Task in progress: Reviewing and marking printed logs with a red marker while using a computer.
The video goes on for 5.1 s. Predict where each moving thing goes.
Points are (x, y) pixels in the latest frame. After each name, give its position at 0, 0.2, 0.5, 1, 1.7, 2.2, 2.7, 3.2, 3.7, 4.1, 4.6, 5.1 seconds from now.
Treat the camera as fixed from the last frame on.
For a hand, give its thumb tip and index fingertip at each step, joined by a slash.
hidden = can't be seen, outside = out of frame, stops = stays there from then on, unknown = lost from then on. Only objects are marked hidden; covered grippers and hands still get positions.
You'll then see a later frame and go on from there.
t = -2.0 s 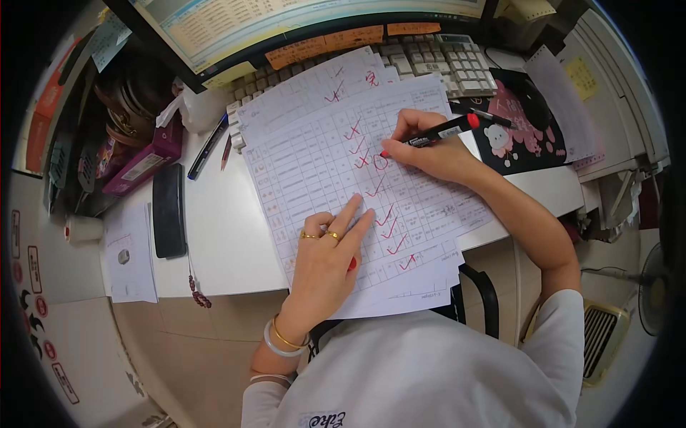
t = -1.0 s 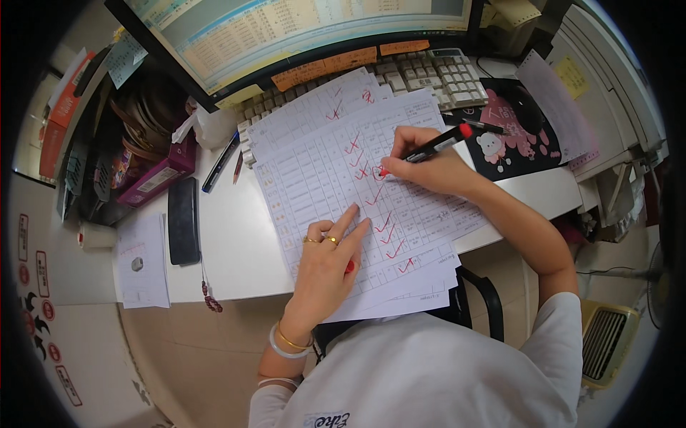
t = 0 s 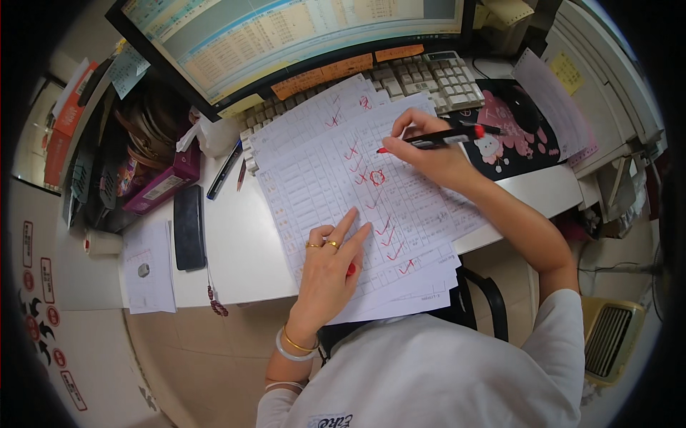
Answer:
black marker with red ends: (437, 137) (442, 199) (423, 256) (422, 284) (403, 289) (403, 299) (401, 298) (400, 345) (465, 337) (441, 198) (440, 209) (420, 157)
red marker cap: (350, 271) (337, 263) (356, 270) hidden hidden hidden hidden hidden (388, 344) (356, 301) (354, 300) (351, 289)
left hand: (354, 256)/(365, 227) (354, 251)/(353, 236) (375, 271)/(373, 246) (378, 283)/(382, 256) (349, 281)/(378, 243) (355, 283)/(378, 252) (356, 280)/(376, 253) (367, 294)/(374, 279) (391, 346)/(398, 335) (363, 284)/(376, 261) (361, 282)/(375, 261) (354, 272)/(370, 246)
right hand: (381, 151)/(393, 152) (400, 232)/(395, 213) (385, 280)/(387, 259) (402, 302)/(386, 277) (508, 111)/(510, 88) (508, 114)/(510, 92) (507, 112)/(509, 91) (476, 204)/(470, 181) (424, 359)/(436, 341) (393, 215)/(408, 214) (400, 239)/(420, 235) (376, 183)/(395, 183)

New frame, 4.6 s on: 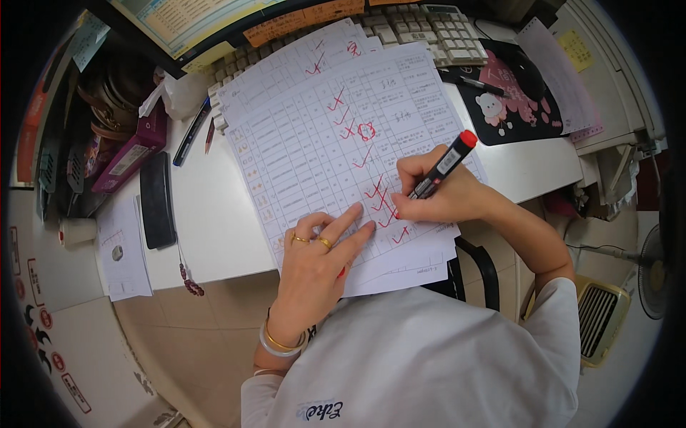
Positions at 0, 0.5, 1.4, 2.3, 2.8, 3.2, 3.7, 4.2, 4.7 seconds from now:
black marker with red ends: (439, 172) (417, 112) (402, 72) (403, 202) (374, 252) (339, 251) (320, 238) (187, 221) (103, 250)
red marker cap: (341, 274) (337, 261) (336, 260) (326, 248) (319, 273) hidden hidden hidden hidden
printed log sheet with red ticks and a circled mark: (354, 158) (355, 159) (353, 159) (350, 160) (350, 160) (357, 156) (351, 145) (263, 150) (127, 233)
left hand: (348, 253)/(365, 229) (340, 242)/(358, 212) (339, 238)/(357, 210) (354, 241)/(343, 220) (329, 269)/(340, 244) (296, 259)/(312, 217) (296, 249)/(289, 204) (189, 225)/(187, 211) (107, 273)/(107, 266)
right hand: (393, 205)/(416, 200) (366, 140)/(387, 140) (346, 92)/(365, 101) (350, 250)/(364, 225) (400, 246)/(393, 203) (438, 123)/(459, 108) (470, 96)/(472, 86) (481, 95)/(478, 108) (509, 75)/(515, 53)

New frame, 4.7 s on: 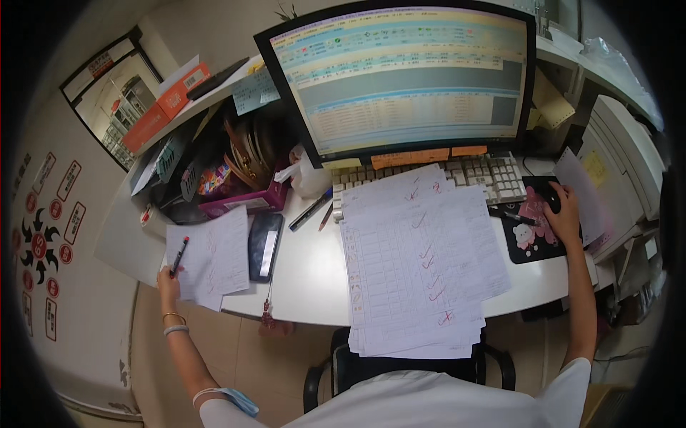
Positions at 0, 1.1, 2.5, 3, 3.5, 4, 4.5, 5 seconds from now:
black marker with red ends: (179, 256) (334, 287) (369, 324) (375, 311) (376, 309) (374, 310) (362, 308) (356, 312)
left hand: (172, 274)/(175, 269) (326, 287)/(332, 268) (354, 304)/(371, 289) (354, 296)/(366, 280) (353, 296)/(365, 279) (354, 295)/(365, 279) (340, 297)/(361, 278) (346, 293)/(358, 279)

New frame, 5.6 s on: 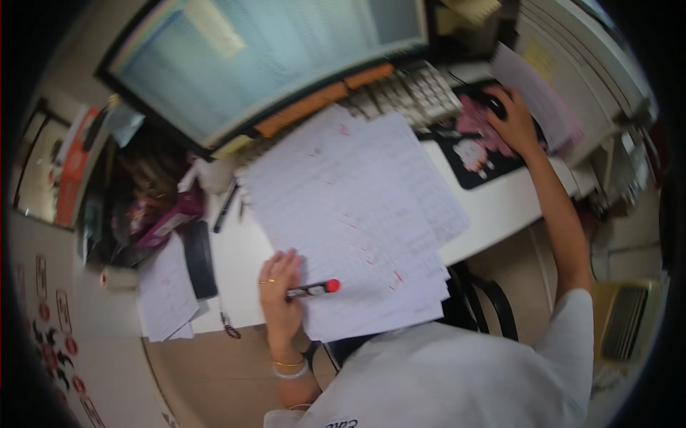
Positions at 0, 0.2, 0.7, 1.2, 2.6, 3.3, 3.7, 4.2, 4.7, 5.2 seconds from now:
black marker with red ends: (312, 290) (322, 288) (324, 286) (324, 287) (337, 282) (225, 190) (223, 184) (227, 186) (223, 183) (225, 181)
left hand: (289, 282)/(296, 259) (293, 283)/(300, 259) (297, 277)/(301, 258) (298, 278)/(302, 259) (296, 288)/(310, 253) (238, 196)/(238, 186) (232, 197)/(225, 178) (229, 213)/(221, 178) (230, 215)/(233, 181) (231, 213)/(222, 179)

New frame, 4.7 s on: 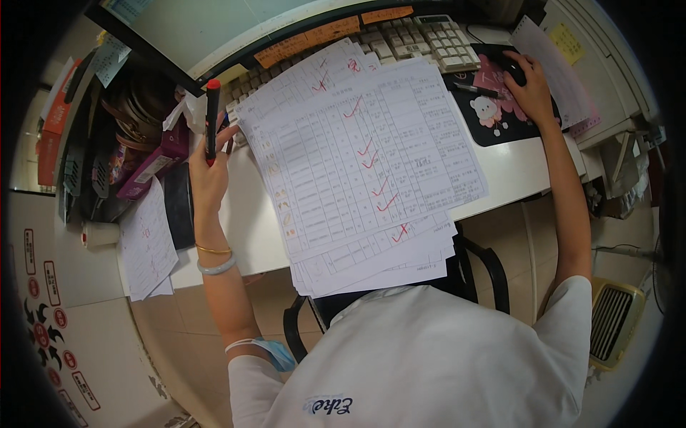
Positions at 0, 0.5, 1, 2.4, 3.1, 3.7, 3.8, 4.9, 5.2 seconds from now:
black marker with red ends: (211, 121) (213, 119) (225, 123) (231, 128) (236, 128) (242, 130) (242, 130) (233, 130) (233, 127)
red marker cap: (210, 162) (214, 159) (220, 161) (215, 164) (219, 163) (223, 165) (224, 163) (217, 167) (217, 164)

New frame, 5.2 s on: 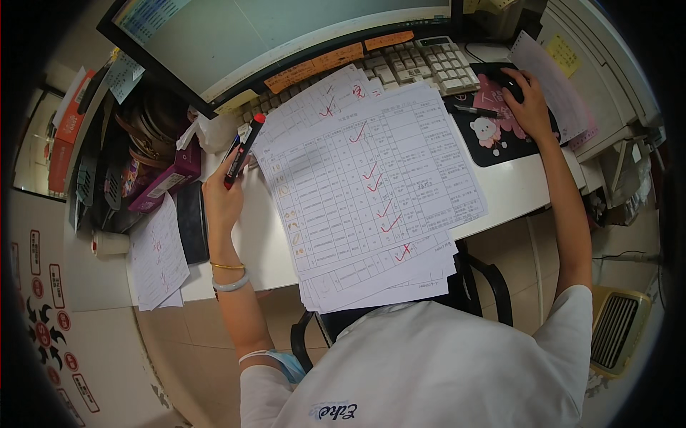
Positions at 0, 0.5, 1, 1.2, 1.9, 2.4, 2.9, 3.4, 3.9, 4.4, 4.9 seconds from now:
black marker with red ends: (244, 149) (252, 154) (249, 152) (250, 152) (249, 151) (205, 158) (260, 337) (254, 345) (387, 296) (377, 281) (379, 283)
red marker cap: (228, 184) (234, 188) (233, 184) (232, 185) (232, 185) (209, 194) (334, 412) (337, 415) hidden hidden hidden
left hand: (234, 177)/(232, 147) (237, 180)/(236, 148) (236, 180)/(238, 148) (236, 180)/(237, 148) (236, 180)/(237, 148) (216, 184)/(217, 158) outside outside (339, 281)/(366, 248) (336, 279)/(361, 244) (338, 280)/(362, 244)

